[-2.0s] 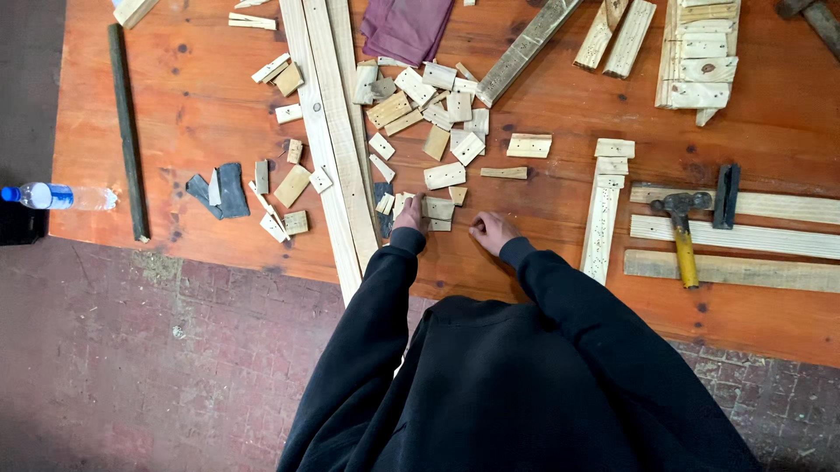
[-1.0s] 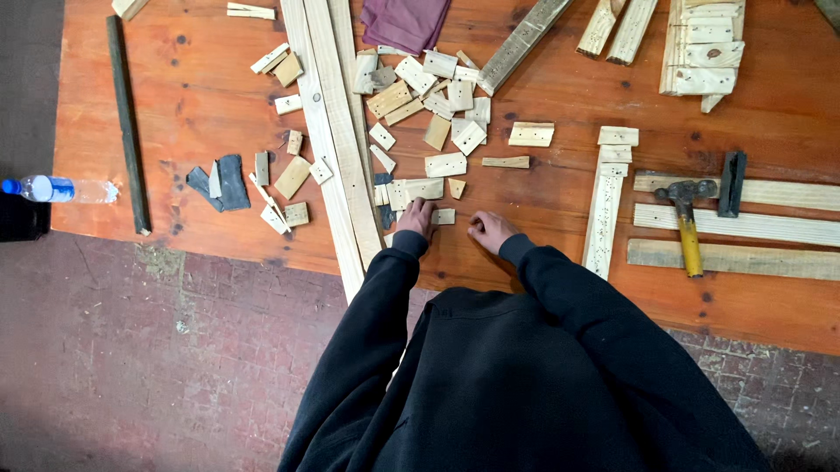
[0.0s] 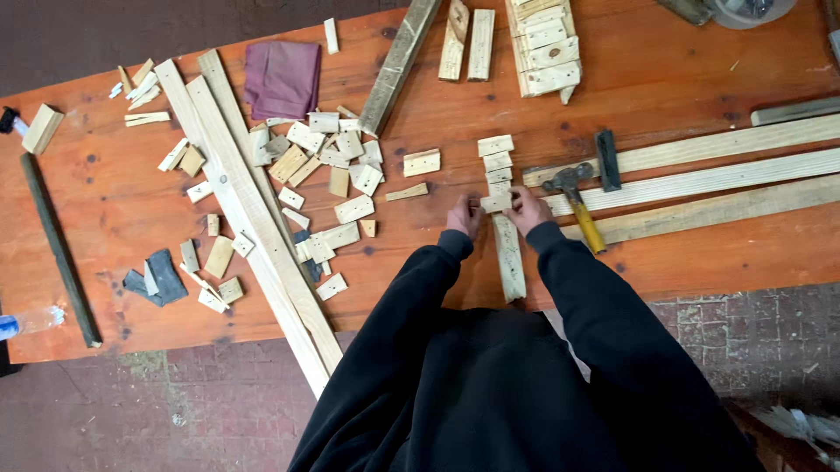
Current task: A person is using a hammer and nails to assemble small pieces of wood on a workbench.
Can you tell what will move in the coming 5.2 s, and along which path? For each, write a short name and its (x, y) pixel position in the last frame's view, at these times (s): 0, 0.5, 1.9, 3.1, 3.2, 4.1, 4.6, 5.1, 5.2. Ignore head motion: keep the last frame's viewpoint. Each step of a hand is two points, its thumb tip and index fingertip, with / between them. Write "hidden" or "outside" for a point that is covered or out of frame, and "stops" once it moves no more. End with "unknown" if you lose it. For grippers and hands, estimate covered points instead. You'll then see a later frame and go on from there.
small metal nail: hidden hidden hidden hidden hidden hidden hidden (807, 49) (782, 71)
left hand: (480, 206)/(478, 196) (491, 196)/(487, 186) (518, 213)/(519, 209) (717, 89)/(713, 82) (731, 69)/(729, 62) (749, 27)/(741, 26) (746, 40)/(742, 34) (769, 67)/(769, 60) (770, 84)/(766, 76)
right hand: (505, 211)/(510, 191) (515, 197)/(519, 181) (550, 222)/(555, 210) (726, 93)/(730, 84) (750, 71)/(757, 61) outside outside (813, 43)/(819, 41) (800, 69)/(806, 65)

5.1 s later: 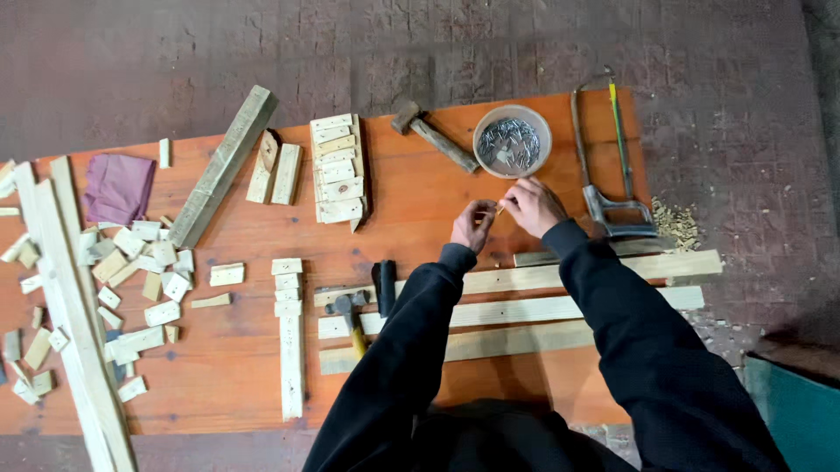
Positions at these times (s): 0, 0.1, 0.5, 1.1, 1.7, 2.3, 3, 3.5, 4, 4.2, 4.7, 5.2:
yellow-handled hammer: (354, 325) (354, 325) (354, 325) (354, 325) (354, 325) (354, 325) (352, 317) (298, 317) (294, 322) (292, 323) (299, 321) (274, 325)
small metal nail: (500, 206) (486, 222) (405, 286) (276, 315) (282, 303) (280, 304) (282, 305) hidden hidden hidden hidden hidden
left hand: (492, 212)/(493, 206) (486, 230)/(484, 222) (416, 285)/(412, 281) (281, 317)/(281, 313) (284, 302)/(283, 301) (283, 305)/(281, 305) (284, 307)/(282, 306) (284, 307)/(281, 305) (285, 306)/(283, 304) (286, 306)/(284, 302) (285, 307)/(284, 305) (279, 346)/(266, 340)
right hand: (504, 202)/(508, 201) (490, 224)/(494, 222) (409, 290)/(413, 289) (318, 341)/(325, 336) (331, 337)/(341, 338) (332, 335)/(342, 334) (347, 328)/(360, 316) (281, 327)/(304, 329) (279, 332)/(305, 334) (278, 332)/(303, 334) (285, 328)/(310, 333) (268, 325)/(287, 342)

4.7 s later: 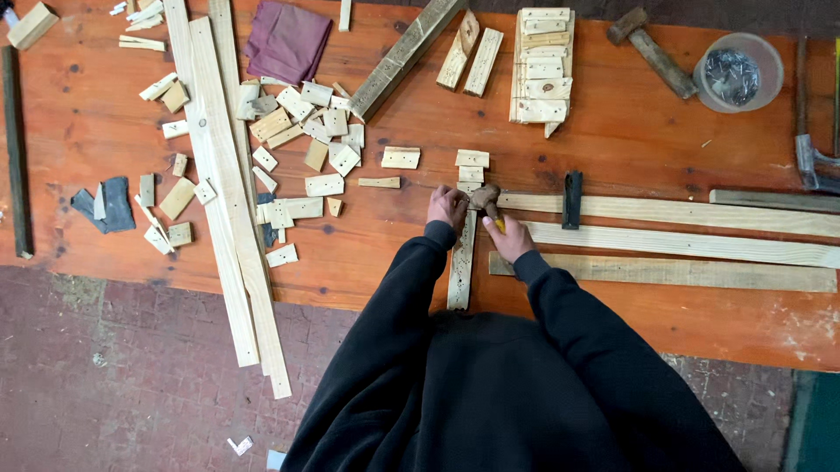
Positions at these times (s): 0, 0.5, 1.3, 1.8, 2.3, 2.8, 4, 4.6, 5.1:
yellow-handled hammer: (495, 216) (491, 210) (496, 206) (491, 213) (529, 228) (537, 223) (529, 232) stops
left hand: (466, 203)/(466, 200) (477, 235)/(451, 231) (475, 235)/(457, 241) (474, 234)/(454, 239) (466, 214)/(444, 232) (468, 217)/(450, 231) (461, 237)/(449, 231) (415, 242)/(412, 239) (316, 225)/(305, 203)
right hand: (486, 219)/(498, 232) (491, 207)/(496, 231) (497, 201)/(496, 225) (492, 208)/(495, 233) (523, 228)/(532, 238) (530, 233)/(547, 229) (518, 260)/(518, 257) (435, 252)/(438, 251) (359, 238)/(365, 237)

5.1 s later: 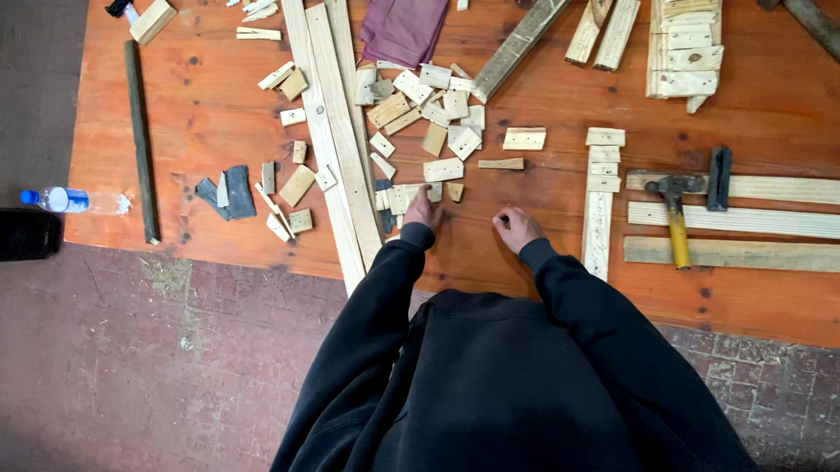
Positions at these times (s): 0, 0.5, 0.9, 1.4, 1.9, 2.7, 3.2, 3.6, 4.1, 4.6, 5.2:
wider wooden block: (423, 193) (427, 193) (436, 203) (435, 204) (435, 204) (467, 198) (576, 222) (599, 207) (595, 207) (597, 206) (602, 204)
left hand: (440, 208)/(431, 187) (421, 205)/(415, 189) (431, 222)/(423, 203) (410, 210)/(379, 191) (416, 213)/(392, 187) (464, 214)/(450, 193) (565, 232)/(563, 209) (582, 208)/(576, 196) (577, 204)/(569, 196) stops
right hand: (495, 221)/(498, 221) (480, 225)/(483, 226) (474, 228)/(478, 229) (473, 232)/(477, 234) (473, 234)/(477, 236) (498, 230)/(498, 231) (583, 223)/(583, 227) (615, 207)/(613, 217) (617, 207)/(614, 218) (619, 206)/(615, 216) (643, 193)/(634, 207)

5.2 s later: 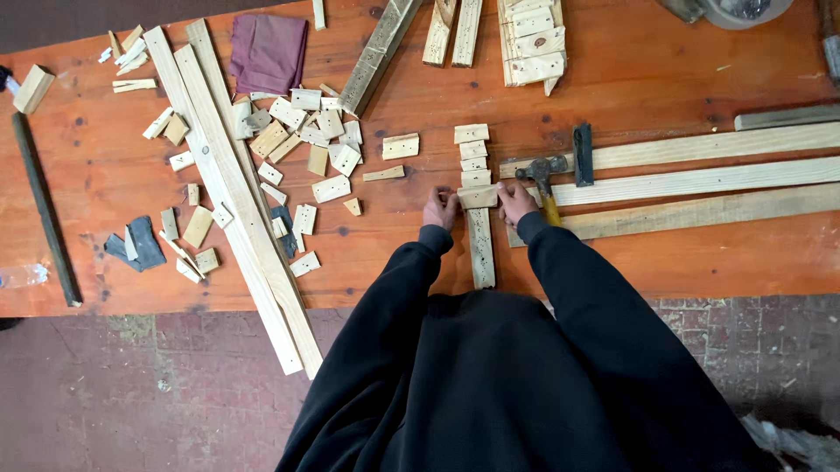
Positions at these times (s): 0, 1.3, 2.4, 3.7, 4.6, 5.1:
small metal nail: hidden hidden hidden (790, 17) (683, 170) (583, 206)
left hand: (455, 194)/(449, 189) (551, 181)/(543, 179) (716, 53)/(710, 48) (739, 52)/(732, 52) (679, 171)/(675, 169) (585, 213)/(580, 208)
right hand: (500, 184)/(502, 196) (588, 177)/(582, 188) outside/(769, 1) (793, 20)/(786, 17) (687, 174)/(686, 161) (589, 215)/(587, 201)

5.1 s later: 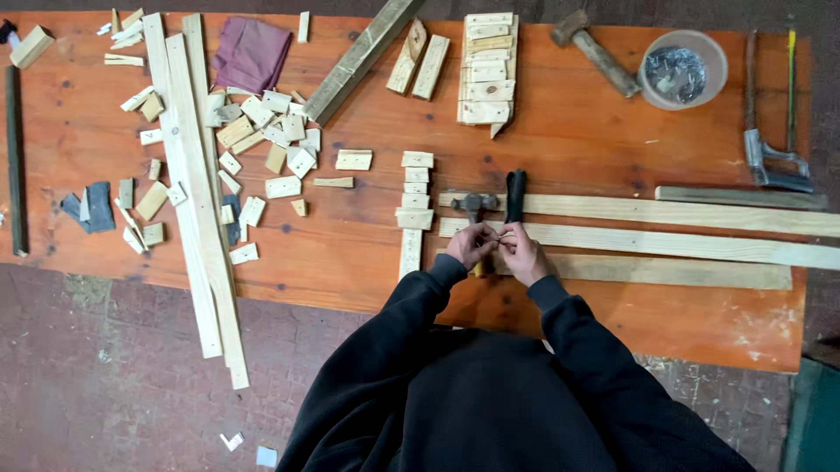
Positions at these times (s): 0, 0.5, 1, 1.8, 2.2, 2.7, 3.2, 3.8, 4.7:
yellow-handled hammer: (476, 223) (476, 223) (476, 223) (476, 223) (476, 227) (481, 220) (442, 228) (436, 234) (427, 224)
small metal nail: (497, 237) (416, 231) (407, 217) (410, 217) (410, 218) (411, 217) (413, 218) hidden hidden
left hand: (498, 244)/(495, 238) (420, 235)/(420, 231) (408, 217)/(408, 215) (411, 218)/(412, 216) (411, 221)/(411, 218) (410, 220)/(410, 218) (412, 220)/(412, 217) (413, 219)/(412, 216) (418, 252)/(398, 249)
right hand: (501, 246)/(501, 233) (439, 250)/(440, 244) (455, 261)/(457, 257) (465, 253)/(473, 245) (469, 249)/(486, 239) (476, 235)/(490, 235) (436, 243)/(447, 249) (430, 249)/(443, 255) (418, 240)/(432, 249)

